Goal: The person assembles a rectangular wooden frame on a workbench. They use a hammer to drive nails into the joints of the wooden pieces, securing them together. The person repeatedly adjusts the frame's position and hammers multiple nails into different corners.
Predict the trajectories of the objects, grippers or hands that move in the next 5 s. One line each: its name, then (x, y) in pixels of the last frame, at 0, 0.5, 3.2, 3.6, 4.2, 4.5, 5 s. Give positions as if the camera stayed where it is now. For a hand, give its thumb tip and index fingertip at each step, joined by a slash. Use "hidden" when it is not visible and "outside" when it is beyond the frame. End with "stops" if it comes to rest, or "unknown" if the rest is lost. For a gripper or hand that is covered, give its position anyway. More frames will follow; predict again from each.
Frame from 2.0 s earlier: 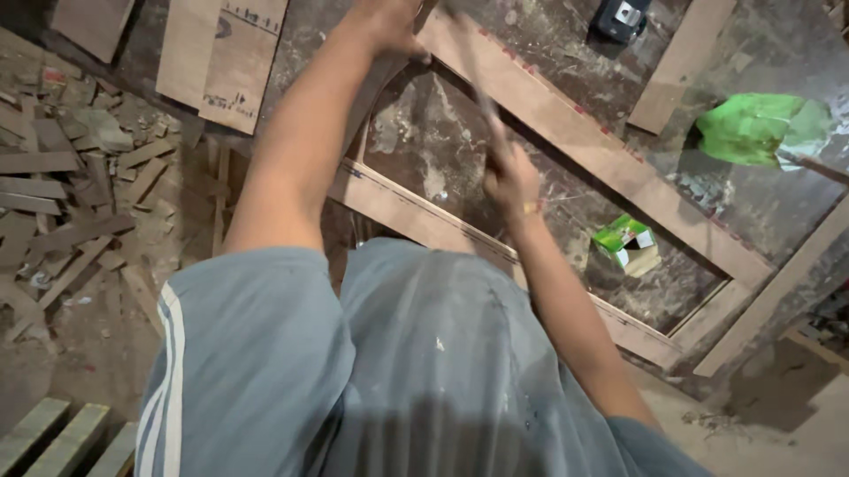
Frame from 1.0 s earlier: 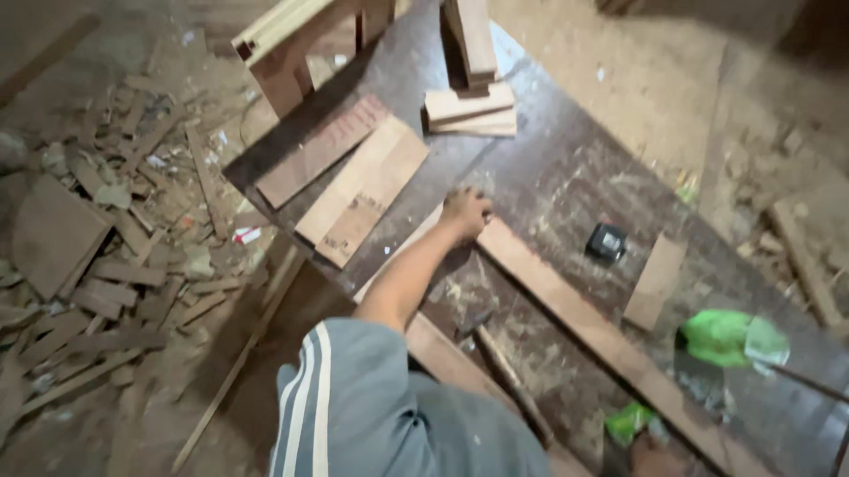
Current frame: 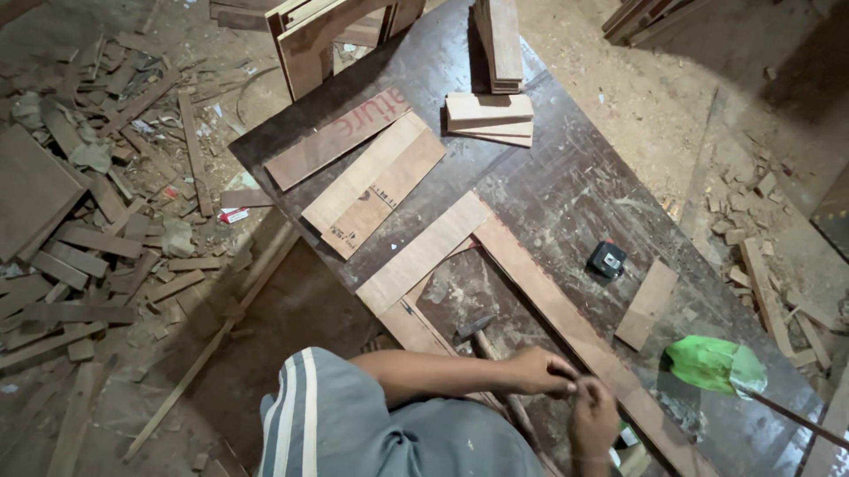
wooden-handled hammer: (492, 358) (492, 358) (649, 307) (623, 317) outside outside outside
left hand: (567, 386)/(571, 376) (536, 366)/(533, 362) (495, 244)/(487, 248) (510, 264)/(516, 253) (581, 474)/(592, 469) (618, 462)/(634, 462) (630, 469)/(637, 469)
right hand: (585, 387)/(583, 385) (559, 384)/(557, 379) (551, 339)/(545, 343) (521, 371)/(528, 357) outside/(573, 465) outside outside

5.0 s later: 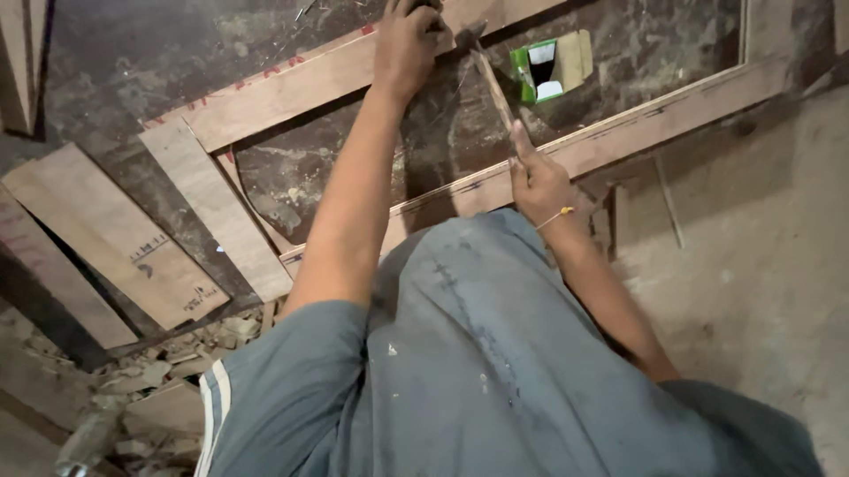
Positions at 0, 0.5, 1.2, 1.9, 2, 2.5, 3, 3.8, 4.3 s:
wooden-handled hammer: (499, 95) (487, 75) (489, 86) (562, 119) (482, 95) (537, 72) (517, 56) (531, 49) (545, 45)
left hand: (437, 34)/(436, 25) (435, 32)/(435, 21) (426, 12)/(406, 4) unknown
right hand: (514, 163)/(520, 120) (505, 142)/(507, 100) (503, 151)/(518, 107) (510, 151)/(519, 143) (500, 144)/(511, 139) (508, 141)/(518, 143) (503, 142)/(505, 133) (517, 147)/(508, 107) (535, 131)/(541, 129)

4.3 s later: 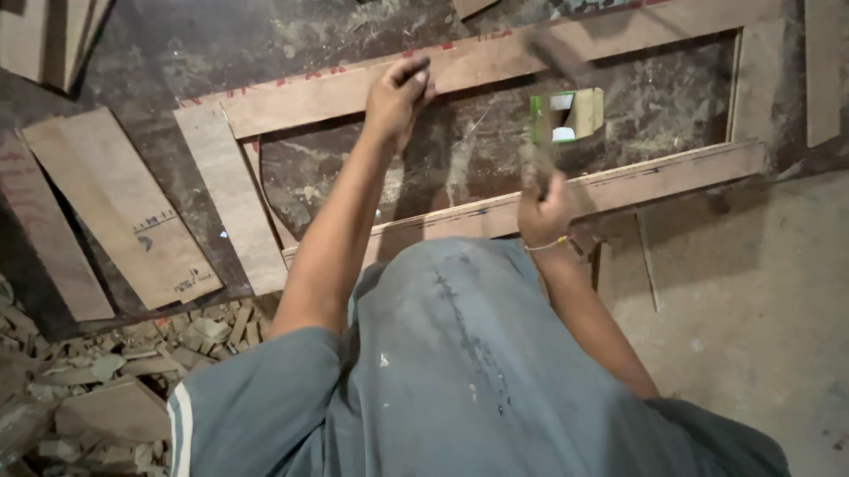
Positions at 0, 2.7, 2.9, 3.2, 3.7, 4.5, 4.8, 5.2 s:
wooden-handled hammer: (544, 113) (497, 105) (622, 158) (537, 119) (441, 125) (420, 110) (437, 132) (487, 114)
left hand: (422, 74)/(425, 65) (434, 34)/(436, 41) (453, 51)/(436, 39) (416, 38)/(410, 30) (377, 83)/(372, 82) (348, 86)/(338, 67) (340, 86)/(335, 67) (341, 83)/(336, 61)
right hand: (529, 181)/(535, 181) (502, 159)/(513, 161) (523, 168)/(524, 169) (517, 188)/(524, 193) (459, 182)/(476, 185) (446, 162)/(461, 157) (456, 165)/(462, 161) (463, 172)/(469, 160)

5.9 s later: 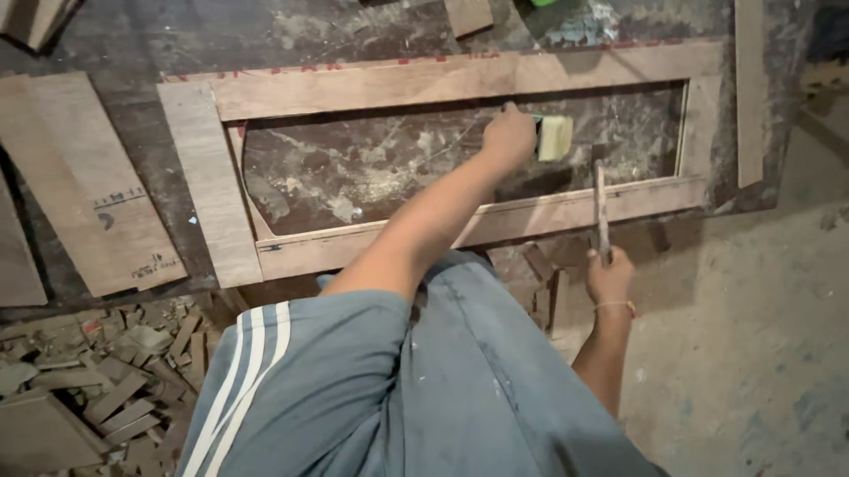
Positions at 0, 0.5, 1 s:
wooden-handled hammer: (601, 205) (597, 197) (553, 179)
small green cardboard nail box: (547, 138) (390, 197) (365, 186)
left hand: (524, 132)/(520, 130) (370, 191)/(374, 189) (335, 186)/(335, 180)
right hand: (592, 251)/(601, 251) (580, 244)/(594, 239) (552, 234)/(569, 224)

